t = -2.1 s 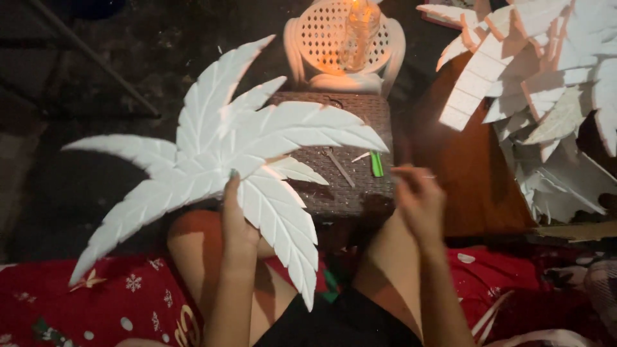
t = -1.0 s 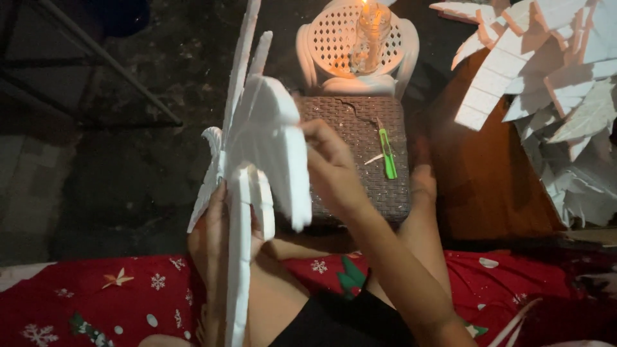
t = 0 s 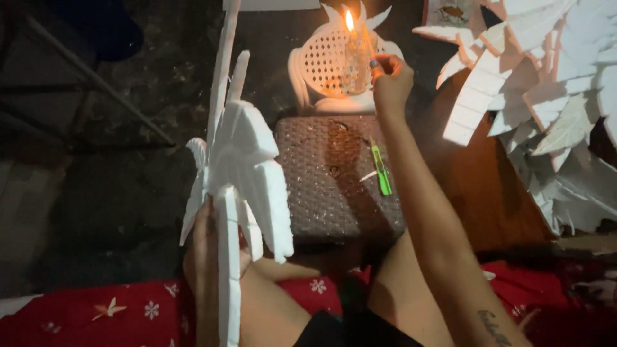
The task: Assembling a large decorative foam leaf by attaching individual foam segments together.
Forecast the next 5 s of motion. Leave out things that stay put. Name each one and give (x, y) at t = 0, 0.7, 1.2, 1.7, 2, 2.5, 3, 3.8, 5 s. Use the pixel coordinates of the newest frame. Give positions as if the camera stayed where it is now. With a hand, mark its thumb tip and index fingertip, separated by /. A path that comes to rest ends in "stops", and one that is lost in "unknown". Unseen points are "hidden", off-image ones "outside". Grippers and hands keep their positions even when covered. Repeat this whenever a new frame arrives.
large white foam leaf assembly: (224, 173) (220, 177) (224, 175) (258, 186) (274, 187) (279, 190) (278, 189) (279, 175) (277, 186)
translucent glue stick: (368, 46) (361, 45) (358, 43) (359, 43) (359, 43) (364, 47) (365, 49) (349, 157) hidden
left hand: (253, 227)/(208, 196) (233, 217)/(227, 205) (228, 203)/(249, 198) (259, 201)/(260, 204) (280, 203)/(274, 194) (287, 212)/(269, 201) (286, 202)/(266, 195) (272, 189)/(274, 203) (266, 194)/(278, 214)
right hand: (374, 65)/(371, 60) (367, 53)/(365, 55) (366, 51)/(364, 53) (369, 55)/(370, 53) (369, 54)/(370, 55) (371, 55)/(372, 55) (374, 60)/(372, 65) (354, 156)/(349, 150) (314, 135)/(303, 144)

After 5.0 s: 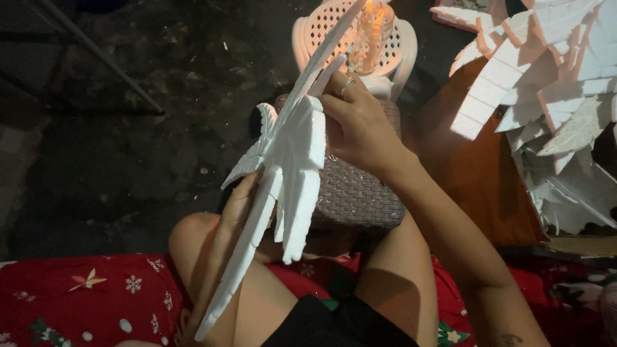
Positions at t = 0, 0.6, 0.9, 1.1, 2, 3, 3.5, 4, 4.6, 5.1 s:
large white foam leaf assembly: (278, 159) (273, 158) (279, 159) (277, 156) (266, 161) (263, 149) (270, 152) (268, 150) (292, 170) (293, 173)
left hand: (266, 167)/(277, 188) (270, 167)/(278, 183) (264, 171)/(273, 183) (276, 160)/(284, 176) (274, 174)/(289, 182) (277, 162)/(263, 150) (292, 168)/(264, 152) (282, 169)/(263, 153) (307, 193)/(294, 171) (308, 196)/(299, 176)
right hand: (325, 105)/(313, 113) (331, 114)/(317, 121) (340, 115)/(325, 125) (338, 117)/(323, 126) (353, 129)/(337, 133) (340, 188)/(312, 172) (316, 156)/(322, 169) (356, 199)/(350, 183) (338, 182)/(354, 158) (330, 182)/(348, 161)

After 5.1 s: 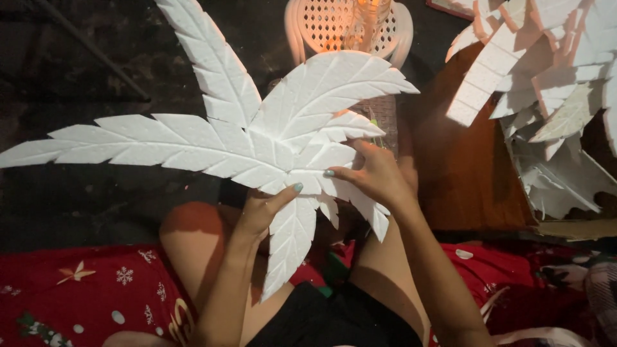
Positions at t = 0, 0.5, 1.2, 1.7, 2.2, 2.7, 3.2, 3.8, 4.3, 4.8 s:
large white foam leaf assembly: (287, 162) (286, 157) (172, 157) (243, 148) (295, 142) (298, 147) (290, 148) (248, 133) (275, 134) (313, 183)
translucent glue stick: hidden hidden (325, 157) (418, 163) (444, 192) (442, 192) (453, 201) (344, 221) (324, 174) hidden
left hand: (303, 186)/(293, 165) (292, 179)/(283, 167) (190, 157)/(183, 172) (263, 157)/(250, 162) (310, 157)/(300, 151) (306, 213)/(309, 195) (294, 176)/(282, 136) (258, 159)/(234, 125) (276, 171)/(257, 131) (307, 211)/(307, 173)
right hand: (326, 172)/(343, 150) (328, 166)/(345, 151) (337, 164)/(346, 159) (420, 183)/(423, 175) (438, 216)/(439, 207) (431, 214)/(434, 207) (441, 223)/(447, 219) (357, 237)/(354, 227) (330, 188)/(335, 175) (549, 226)/(537, 225)

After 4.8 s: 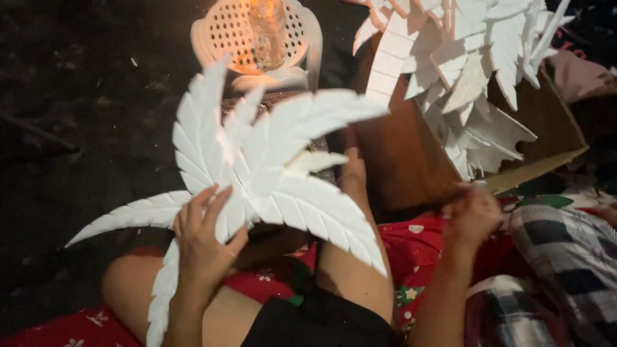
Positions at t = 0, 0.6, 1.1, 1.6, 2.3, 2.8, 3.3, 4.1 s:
large white foam leaf assembly: (239, 198) (253, 185) (251, 186) (252, 187) (238, 194) (240, 199) (240, 199) (238, 183)
small white foam leaf segment: hidden hidden hidden hidden (256, 152) (236, 212) (273, 254) (263, 233)
left hand: (241, 226)/(229, 190) (252, 215)/(245, 180) (250, 211)/(246, 177) (251, 213)/(246, 178) (223, 190)/(216, 166) (237, 220)/(241, 196) (229, 241)/(230, 221) (236, 216)/(228, 181)
right hand: (469, 184)/(459, 185) (467, 97)/(471, 90) (500, 16)/(497, 2) (505, 10)/outside (255, 129)/(245, 131) (281, 185)/(271, 161) (305, 260)/(313, 250) (297, 254)/(289, 236)

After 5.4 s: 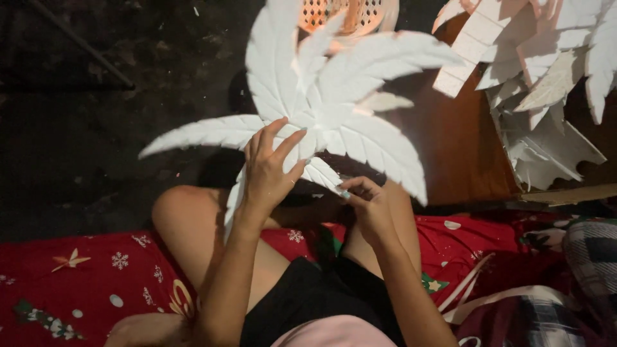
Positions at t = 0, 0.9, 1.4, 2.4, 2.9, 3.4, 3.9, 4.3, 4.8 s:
small white foam leaf segment: (324, 175) (339, 168) stops
left hand: (303, 161)/(303, 132) (308, 165)/(308, 136) (307, 165)/(307, 137) (313, 168)/(314, 146) (321, 219)/(319, 213) (310, 208)/(309, 210) (311, 207)/(310, 205) (308, 210)/(304, 212) (307, 208)/(303, 212)
right hand: (340, 195)/(341, 184) (348, 186)/(360, 176) (348, 186)/(358, 170) (369, 210)/(366, 200) (328, 209)/(328, 206) (328, 204)/(326, 204) (332, 201)/(328, 198) (319, 207)/(322, 199) (320, 208)/(323, 198)

